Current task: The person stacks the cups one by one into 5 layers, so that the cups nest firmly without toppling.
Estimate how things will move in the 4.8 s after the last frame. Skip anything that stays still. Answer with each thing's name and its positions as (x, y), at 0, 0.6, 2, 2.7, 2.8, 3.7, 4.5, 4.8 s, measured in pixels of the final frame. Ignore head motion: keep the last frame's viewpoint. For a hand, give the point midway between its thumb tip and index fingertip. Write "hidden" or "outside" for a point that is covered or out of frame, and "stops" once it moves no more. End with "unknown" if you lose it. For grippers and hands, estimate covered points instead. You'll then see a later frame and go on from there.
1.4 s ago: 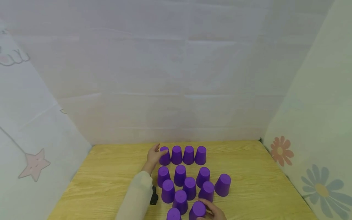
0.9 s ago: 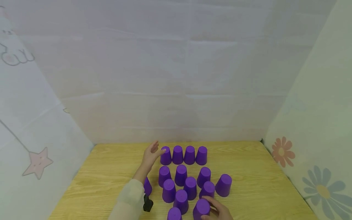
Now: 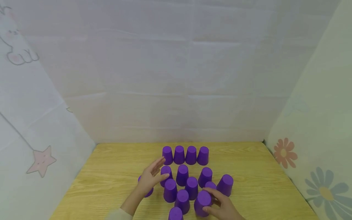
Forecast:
purple plastic cup: (203, 203) (206, 186) (224, 158) (222, 157) (222, 157) (218, 157) stops
left hand: (162, 166) (168, 190) (173, 208) (174, 211) stops
right hand: (199, 198) (202, 181) (220, 152) (217, 150) (217, 150) (214, 151) stops

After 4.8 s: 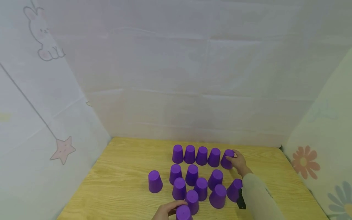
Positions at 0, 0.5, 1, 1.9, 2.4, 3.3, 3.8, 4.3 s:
purple plastic cup: (184, 214) (185, 213) (187, 207) (183, 177) (182, 159) (188, 145) (191, 142) (192, 141)
left hand: (181, 212) (183, 210) (184, 202) (179, 170) (179, 151) (186, 139) (188, 135) (191, 135)
right hand: (225, 154) (226, 154) (226, 154) (229, 158) (226, 163) (212, 178) (205, 187) (198, 197)

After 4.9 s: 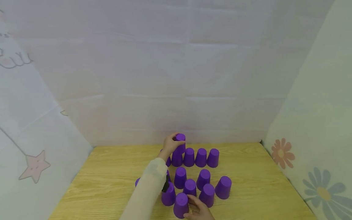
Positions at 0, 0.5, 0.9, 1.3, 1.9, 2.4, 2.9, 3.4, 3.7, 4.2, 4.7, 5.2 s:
purple plastic cup: (181, 205) (181, 205) (181, 206) (180, 205) (179, 206) (178, 206) (183, 207) (190, 205) (193, 204) (199, 198) (201, 189) (205, 174)
left hand: (178, 137) (180, 137) (180, 137) (181, 137) (180, 136) (179, 135) (172, 136) (166, 143) (161, 147) (151, 155) (143, 168) (139, 175)
right hand: (181, 204) (179, 202) (178, 201) (177, 200) (175, 200) (175, 200) (179, 202) (186, 200) (190, 199) (195, 193) (198, 184) (201, 170)

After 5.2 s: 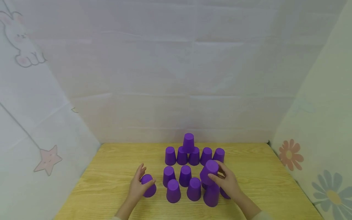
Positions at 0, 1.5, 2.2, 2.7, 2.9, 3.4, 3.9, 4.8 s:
purple plastic cup: (210, 173) (208, 153) (207, 146) (204, 145) stops
purple plastic cup: (149, 186) (147, 184) (144, 187) (145, 187) (145, 186) (146, 181) (149, 173) (156, 158)
left hand: (144, 172) (143, 180) (141, 181) (142, 181) (142, 180) (143, 175) (145, 168) (153, 151)
right hand: (206, 169) (205, 147) (203, 141) (199, 140) (200, 139) (200, 139) (201, 139) (204, 141)

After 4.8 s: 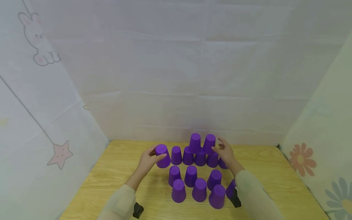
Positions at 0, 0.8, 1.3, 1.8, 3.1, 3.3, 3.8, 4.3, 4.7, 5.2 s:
purple plastic cup: (163, 156) (168, 148) (172, 144) (176, 143) (182, 143) stops
purple plastic cup: (231, 191) (231, 191) (231, 191) (231, 191) (234, 189) (234, 189) (234, 190) (234, 190) (236, 188) (237, 182)
left hand: (159, 150) (165, 141) (169, 137) (173, 136) (179, 137) (179, 137) (178, 137) (175, 138) (171, 140) (168, 146)
right hand: (211, 142) (226, 152) (235, 163) (234, 176) (231, 185) (231, 185) (231, 186) (231, 185) (233, 184) (233, 176)

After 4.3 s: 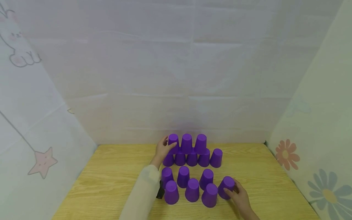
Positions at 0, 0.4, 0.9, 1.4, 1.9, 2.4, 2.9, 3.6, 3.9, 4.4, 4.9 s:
purple plastic cup: (226, 188) (228, 186) (229, 180) (228, 171) (227, 163) (225, 157) (221, 151) (217, 147) (216, 146) stops
left hand: (167, 139) (162, 141) (160, 147) (159, 157) (160, 166) (158, 174) (159, 180) (167, 187) (168, 187) (169, 188) (170, 189)
right hand: (223, 184) (225, 182) (225, 174) (224, 167) (223, 160) (219, 153) (217, 147) (213, 143) (211, 142) stops

